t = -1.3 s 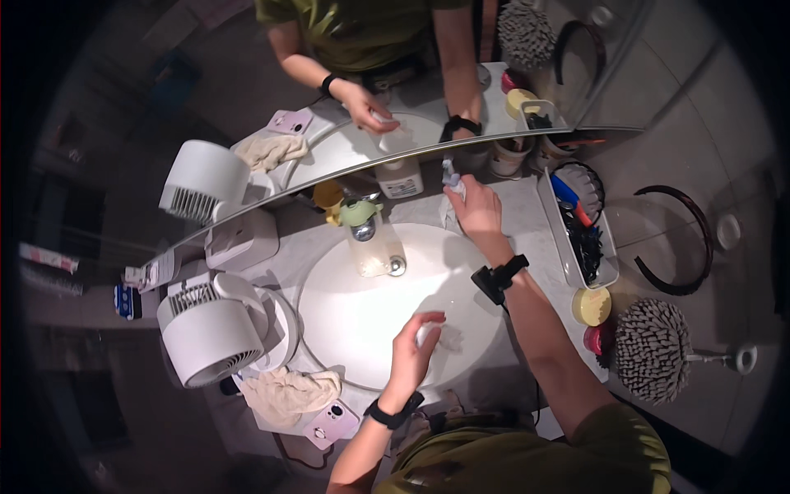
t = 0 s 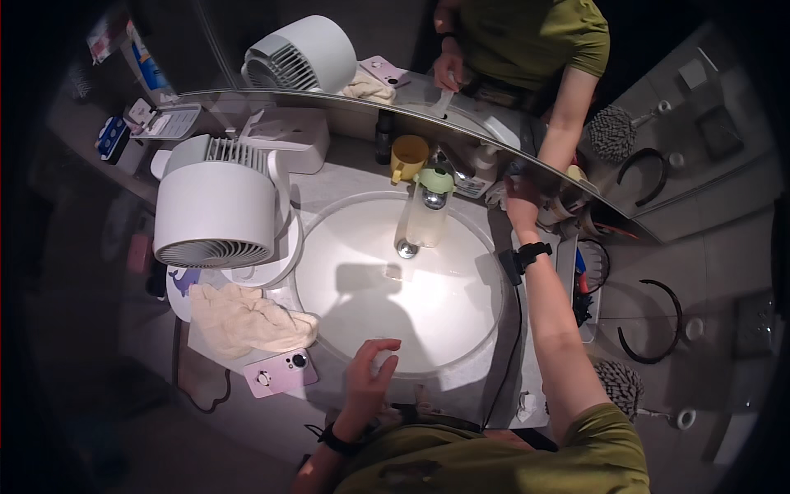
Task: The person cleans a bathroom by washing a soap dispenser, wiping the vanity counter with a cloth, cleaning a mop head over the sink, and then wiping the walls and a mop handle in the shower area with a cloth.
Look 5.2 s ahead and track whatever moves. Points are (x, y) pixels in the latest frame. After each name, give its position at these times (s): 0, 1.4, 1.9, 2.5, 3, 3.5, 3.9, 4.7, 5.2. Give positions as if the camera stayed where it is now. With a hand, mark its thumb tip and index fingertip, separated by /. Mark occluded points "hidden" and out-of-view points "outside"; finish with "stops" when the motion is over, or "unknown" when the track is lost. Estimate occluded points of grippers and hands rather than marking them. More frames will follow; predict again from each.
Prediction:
crumpled white wipe: (499, 194) (497, 197) (494, 198) (494, 197) (495, 195) (495, 195) (472, 239) (428, 225) (403, 177)
small white tissue scrap: (381, 362) (385, 332) (387, 330) (390, 332) (390, 333) (392, 333) (418, 295) hidden hidden
left hand: (393, 357)/(396, 343) (378, 313)/(384, 304) (380, 315)/(386, 305) (381, 315)/(388, 307) (382, 316)/(388, 308) (384, 317)/(390, 307) (408, 290)/(408, 270) (415, 212)/(422, 207) (414, 176)/(396, 170)
right hand: (505, 175)/(518, 176) (504, 172)/(517, 169) (502, 172)/(514, 173) (504, 176)/(512, 183) (501, 174)/(510, 181) (501, 175)/(510, 181) (501, 225)/(487, 212) (442, 282)/(449, 232) (490, 287)/(494, 261)

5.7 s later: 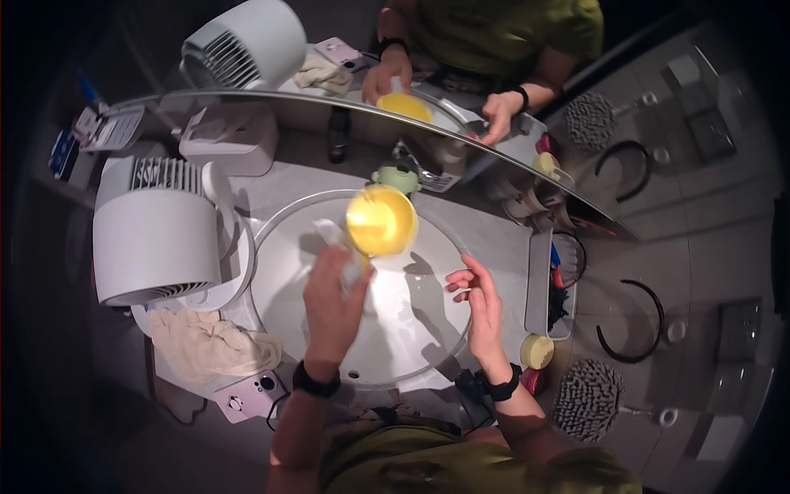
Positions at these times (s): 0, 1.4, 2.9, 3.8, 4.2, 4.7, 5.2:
crumpled white wipe: (341, 251) (325, 174) (228, 90) (298, 141) hidden hidden hidden
yellow mug: (380, 222) (507, 244) stops
slim black bottle: hidden (340, 146) (507, 306) (490, 308) (495, 291) (493, 300) (480, 302)
left hand: (373, 269)/(354, 255) (347, 162)/(319, 149) (286, 51)/(243, 53) (339, 119)/(329, 119) (408, 127)/(407, 118) (356, 68)/(357, 61) (382, 100)/(385, 97)
right hand: (472, 284)/(465, 256) (550, 261)/(561, 241) (503, 311)/(510, 289) (480, 315)/(492, 295) (486, 296)/(499, 273) (482, 303)/(493, 285) (466, 309)/(478, 289)

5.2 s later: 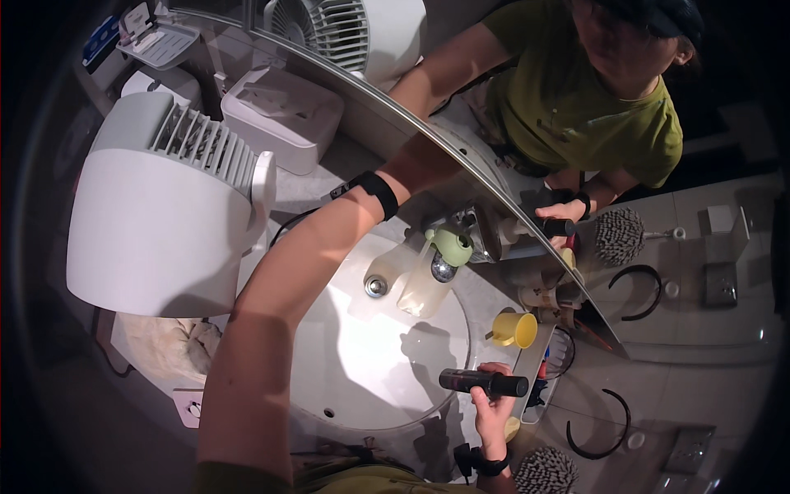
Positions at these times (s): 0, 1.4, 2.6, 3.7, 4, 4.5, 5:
crumpled white wipe: hidden (369, 342) (319, 384) (329, 420) (327, 413) (335, 426) (322, 424)
slim black bottle: (484, 383) (417, 258) (380, 224) (350, 289) (391, 188) (409, 172) (413, 168)
left hand: (460, 153)/(462, 150) (374, 342)/(364, 342) (312, 407)/(317, 391) (319, 435)/(326, 420) (316, 434)/(326, 417) (327, 441)/(334, 421) (314, 438)/(320, 422)
right hand: (469, 386)/(482, 368) (396, 258)/(423, 245) (394, 251)/(439, 226) (341, 307)/(358, 297) (371, 194)/(403, 190) (392, 172)/(423, 173) (378, 182)/(404, 179)

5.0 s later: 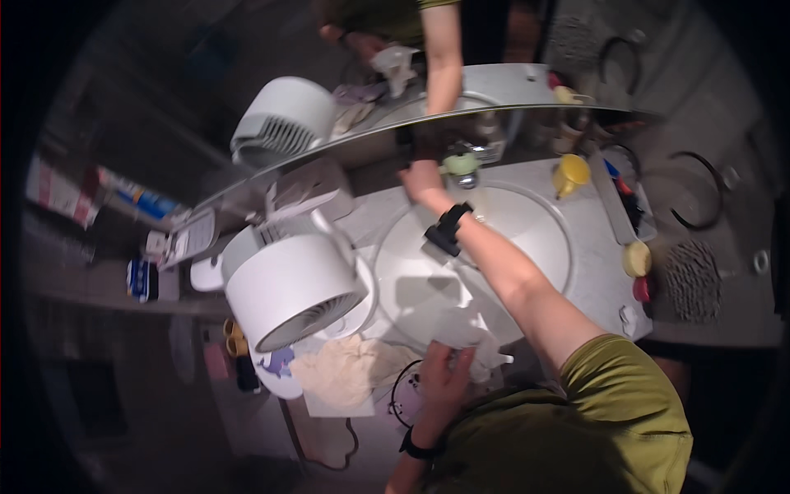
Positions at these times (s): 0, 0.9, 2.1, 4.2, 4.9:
crumpled white wipe: (467, 336) (603, 354) (746, 314) (697, 286) (687, 232)
dark brown headband: (720, 188) (720, 188) (706, 209) (617, 262) (622, 266)
gray chenille hand towel: (691, 282) (691, 282) (691, 282) (576, 294) (579, 305)
left hand: (466, 350)/(465, 336) (608, 356)/(603, 333) (693, 304)/(711, 236) (587, 276)/(571, 247) (586, 286)/(573, 259)
right hand: (396, 174)/(408, 157) (603, 347)/(616, 324) (734, 321)/(749, 294) (695, 290)/(707, 265) (678, 246)/(685, 216)

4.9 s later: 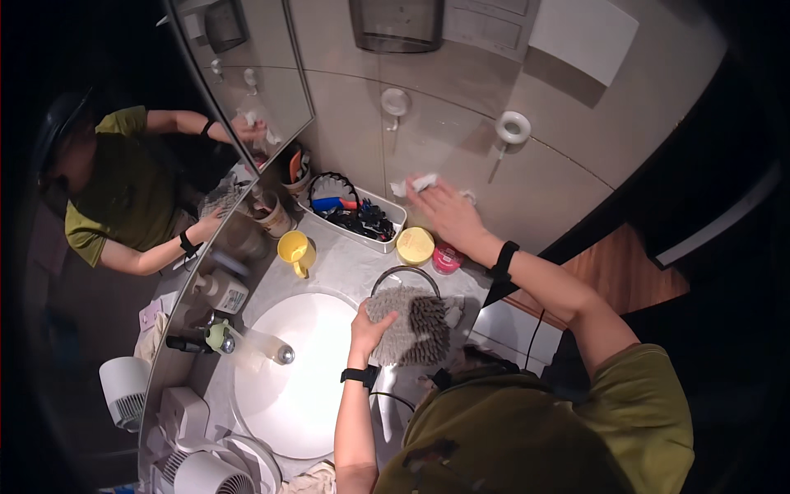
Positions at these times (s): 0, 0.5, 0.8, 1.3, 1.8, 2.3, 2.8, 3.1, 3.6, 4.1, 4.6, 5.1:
crumpled white wipe: (426, 186) (465, 180) (526, 200) (561, 158) (583, 144) (586, 142) (537, 182) (540, 95) (508, 225) (400, 159) (341, 88) (328, 80)
dark brown headband: (406, 268) (409, 266) (413, 269) (414, 269) (414, 271) (414, 271) (412, 269) (412, 271) (406, 269) (393, 273) (385, 273) (381, 273)
right hand: (431, 206)/(409, 177) (464, 207)/(447, 177) (523, 221)/(506, 192) (564, 186)/(557, 156) (594, 168)/(589, 135) (593, 169)/(592, 139) (548, 202)/(539, 172) (543, 126)/(529, 83) (516, 243)/(510, 222) (413, 179)/(402, 153) (341, 101)/(334, 73) (344, 98)/(331, 69)

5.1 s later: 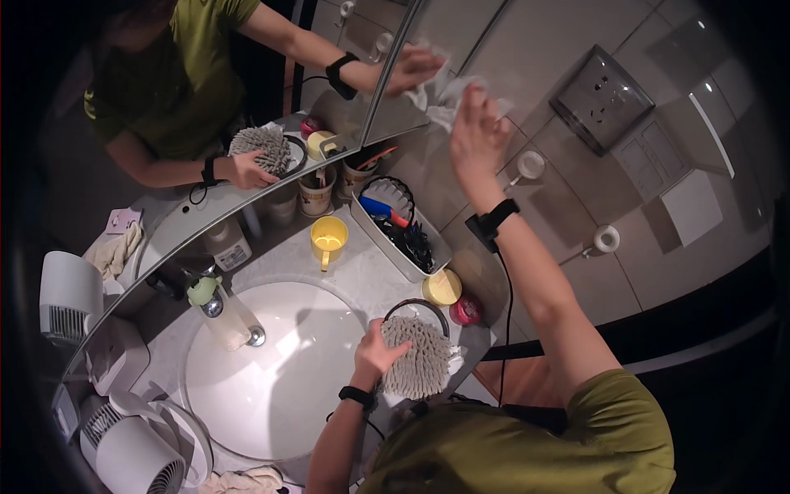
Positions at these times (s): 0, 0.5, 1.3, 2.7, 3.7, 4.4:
crumpled white wipe: (463, 101) (417, 162) (484, 256) (529, 343) (572, 274) (558, 278)
dark brown headband: (420, 301) (418, 304) (426, 303) (479, 164) (468, 206) (493, 181)
gray chenille hand towel: (415, 356) (412, 358) (407, 355) (424, 236) (443, 247) (458, 231)
left hand: (409, 342)/(381, 319) (407, 344)/(380, 318) (402, 336)/(376, 320) (400, 217)/(394, 203) (434, 227)/(428, 181) (452, 197)/(451, 186)
right hand: (465, 126)/(474, 94) (402, 179)/(402, 166) (480, 272)/(477, 248) (528, 355)/(534, 334) (566, 289)/(576, 267) (554, 295)/(562, 273)

